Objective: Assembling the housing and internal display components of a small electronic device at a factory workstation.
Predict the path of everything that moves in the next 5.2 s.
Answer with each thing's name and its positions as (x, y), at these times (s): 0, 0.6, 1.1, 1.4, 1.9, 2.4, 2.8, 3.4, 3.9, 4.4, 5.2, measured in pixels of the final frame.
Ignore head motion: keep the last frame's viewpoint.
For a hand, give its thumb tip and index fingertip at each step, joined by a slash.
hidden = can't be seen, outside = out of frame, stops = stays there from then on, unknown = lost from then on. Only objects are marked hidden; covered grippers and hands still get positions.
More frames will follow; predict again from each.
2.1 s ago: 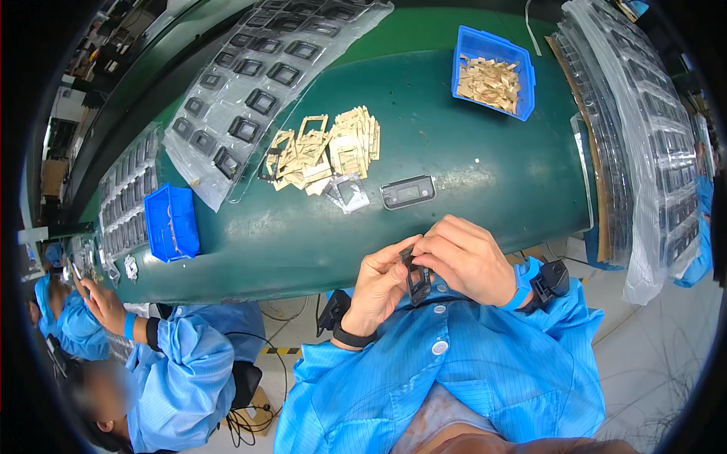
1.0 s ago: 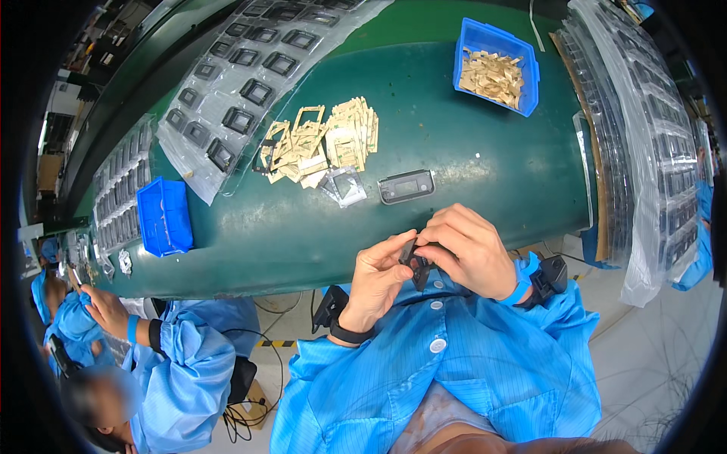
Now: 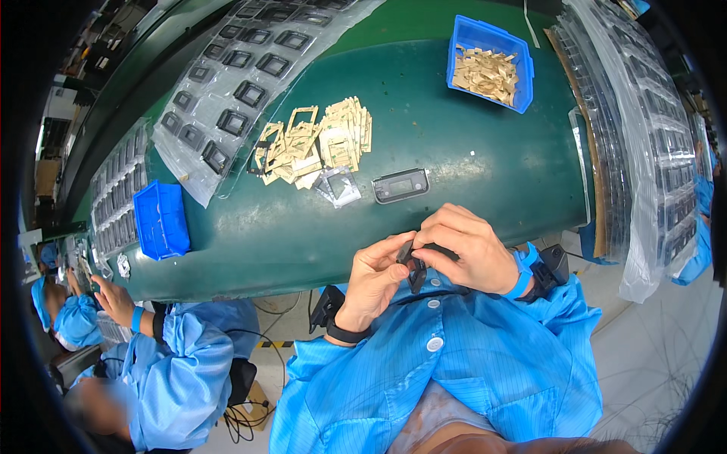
black plastic device housing: (412, 267) (416, 273) (416, 275) (416, 275) (410, 269) (404, 245) (407, 230) stops
left hand: (399, 271)/(408, 230) (400, 271)/(419, 237) (401, 267)/(416, 235) (395, 262)/(421, 235) (388, 250)/(422, 231) (380, 237)/(404, 221) (397, 256)/(389, 235) (415, 261)/(405, 249) stops
right hand: (421, 254)/(423, 244) (425, 257)/(428, 250) (423, 259)/(427, 252) (422, 258)/(431, 252) (426, 258)/(429, 247) (422, 235)/(426, 228) (427, 222)/(432, 217) (428, 218)/(437, 214) (428, 218)/(438, 215) (440, 210)/(437, 197) (445, 228)/(435, 223)

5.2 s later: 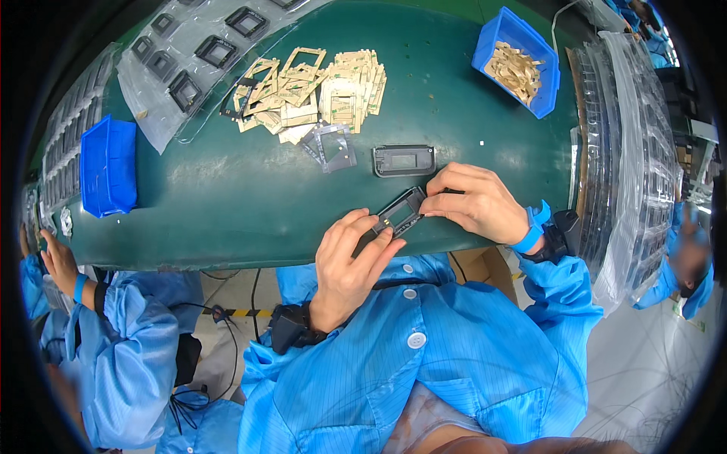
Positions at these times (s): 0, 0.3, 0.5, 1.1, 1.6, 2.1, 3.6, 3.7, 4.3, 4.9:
left hand: (394, 244)/(388, 231) (396, 242)/(388, 231) (396, 241)/(389, 231) (395, 241)/(388, 232) (393, 245)/(393, 232) (394, 245)/(404, 228) (390, 243)/(413, 223) (390, 242)/(413, 223) (382, 241)/(417, 217) (394, 243)/(397, 216)
right hand: (438, 214)/(429, 207) (436, 213)/(424, 205) (433, 213)/(421, 203) (434, 211)/(421, 201) (441, 211)/(424, 205) (444, 214)/(426, 207) (451, 217)/(427, 209) (451, 217)/(427, 209) (448, 216)/(433, 203) (432, 201)/(434, 189)

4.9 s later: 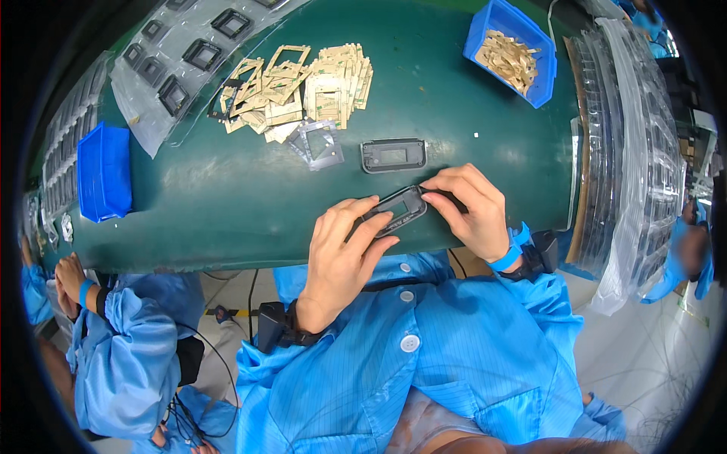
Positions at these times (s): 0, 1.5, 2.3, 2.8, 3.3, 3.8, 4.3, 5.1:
black plastic device housing: (396, 211) (399, 212) (397, 212) (395, 210) (395, 207) (394, 205) (394, 206) (399, 164)
left hand: (388, 242)/(390, 214) (385, 238)/(377, 210) (383, 237)/(376, 212) (381, 236)/(376, 209) (390, 238)/(378, 220) (383, 235)/(386, 226) (382, 235)/(383, 228) (373, 186)/(376, 170)
right hand: (426, 198)/(428, 185) (430, 222)/(415, 194) (429, 220)/(415, 193) (429, 219)/(416, 191) (434, 215)/(428, 197) (434, 219)/(422, 207) (435, 222)/(423, 205) (430, 179)/(435, 167)

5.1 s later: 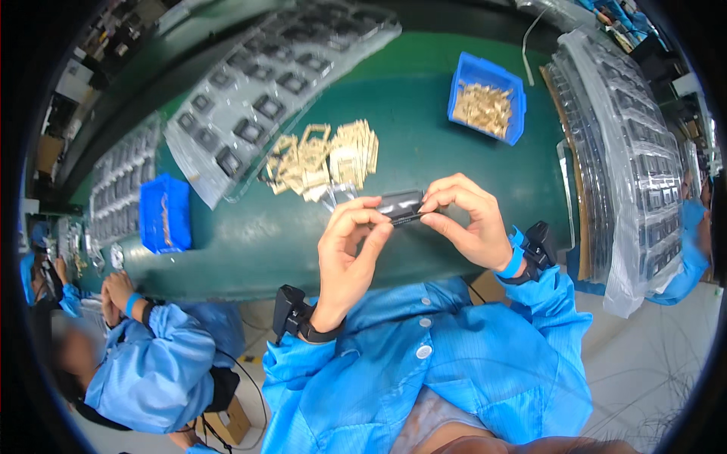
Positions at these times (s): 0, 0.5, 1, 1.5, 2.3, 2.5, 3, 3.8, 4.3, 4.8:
black plastic device housing: (400, 209) (401, 206) (390, 226) (429, 243) (428, 242) (426, 243) (426, 241) (402, 208) (410, 251) (411, 264)
left hand: (383, 228)/(384, 216) (386, 219)/(376, 200) (397, 250)/(408, 235) (406, 274)/(404, 257) (412, 262)/(416, 255) (412, 262)/(419, 254) (410, 259)/(405, 251) (406, 228)/(402, 214) (396, 270)/(391, 263) (400, 284)/(398, 278)
right hand: (425, 218)/(425, 208) (423, 208)/(424, 187) (414, 255)/(414, 235) (463, 252)/(460, 239) (441, 263)/(439, 253) (443, 262)/(435, 252) (445, 261)/(437, 250) (434, 218)/(432, 212) (427, 264)/(427, 257) (425, 284)/(416, 274)

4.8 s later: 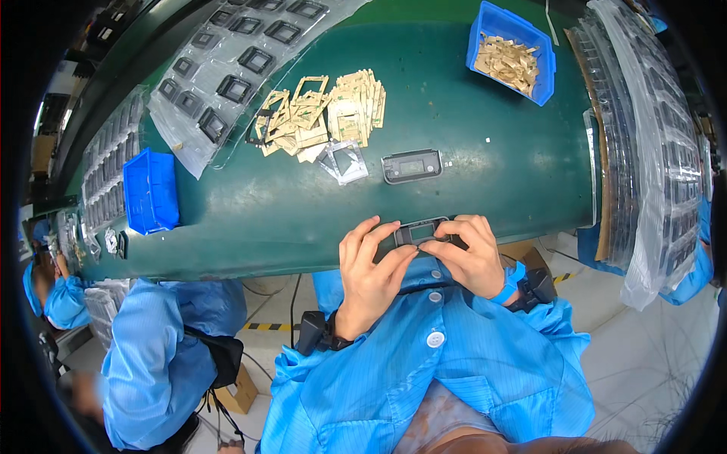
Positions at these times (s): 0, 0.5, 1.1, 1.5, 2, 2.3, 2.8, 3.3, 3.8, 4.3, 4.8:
black plastic device housing: (423, 233) (423, 234) (424, 234) (426, 233) (424, 232) (423, 234) (423, 228) (421, 176) (432, 153) (435, 160) (436, 167)
left hand: (410, 254)/(407, 249) (408, 253)/(400, 244) (414, 249)/(395, 233) (413, 250)/(396, 232) (412, 250)/(410, 227) (410, 251)/(410, 228) (405, 225)/(401, 216) (391, 161)/(398, 149) (400, 190)/(372, 101) (405, 201)/(383, 125) (404, 193)/(405, 179)
right hand: (437, 255)/(428, 244) (435, 255)/(432, 240) (434, 251)/(409, 236) (434, 249)/(415, 244) (426, 224)/(430, 214) (424, 222)/(432, 216) (439, 215)/(431, 208) (445, 196)/(437, 139) (458, 180)/(449, 107) (461, 191)/(455, 119) (460, 193)/(456, 135)

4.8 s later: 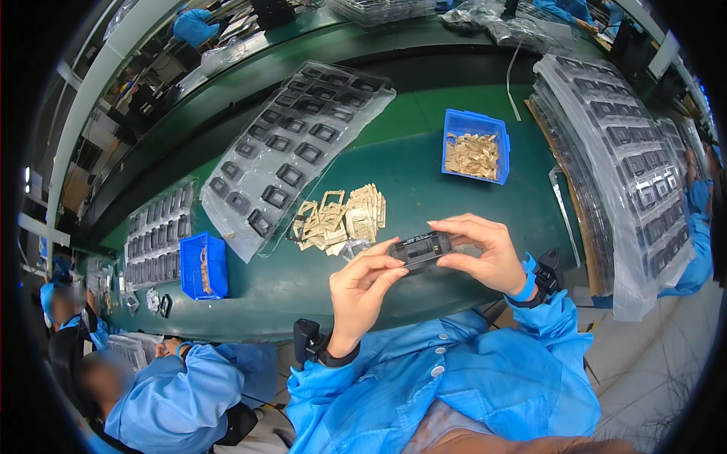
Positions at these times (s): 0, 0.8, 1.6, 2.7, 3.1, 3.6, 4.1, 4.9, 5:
black plastic device housing: (420, 250) (456, 221) stops
black plastic device housing: (410, 252) (410, 252) (413, 269) (413, 238) stops
thin dark adhesive film frame: hidden (357, 252) (363, 252) (396, 287) (418, 294) (422, 295) (422, 296) (440, 293) (434, 295)
left hand: (400, 270)/(400, 261) (412, 277)/(403, 243) (377, 268)/(370, 254) (380, 288)/(378, 274) (401, 293)/(402, 283) (407, 296)/(405, 287) (415, 314)/(412, 295) (435, 322)/(434, 309) (427, 323)/(427, 312)
right hand: (439, 265)/(430, 225) (466, 231)/(465, 216) (423, 286)/(411, 258) (407, 278)/(405, 276) (431, 282)/(428, 278) (435, 284)/(435, 279) (450, 298)/(436, 283) (458, 310)/(450, 301) (453, 310)/(446, 304)

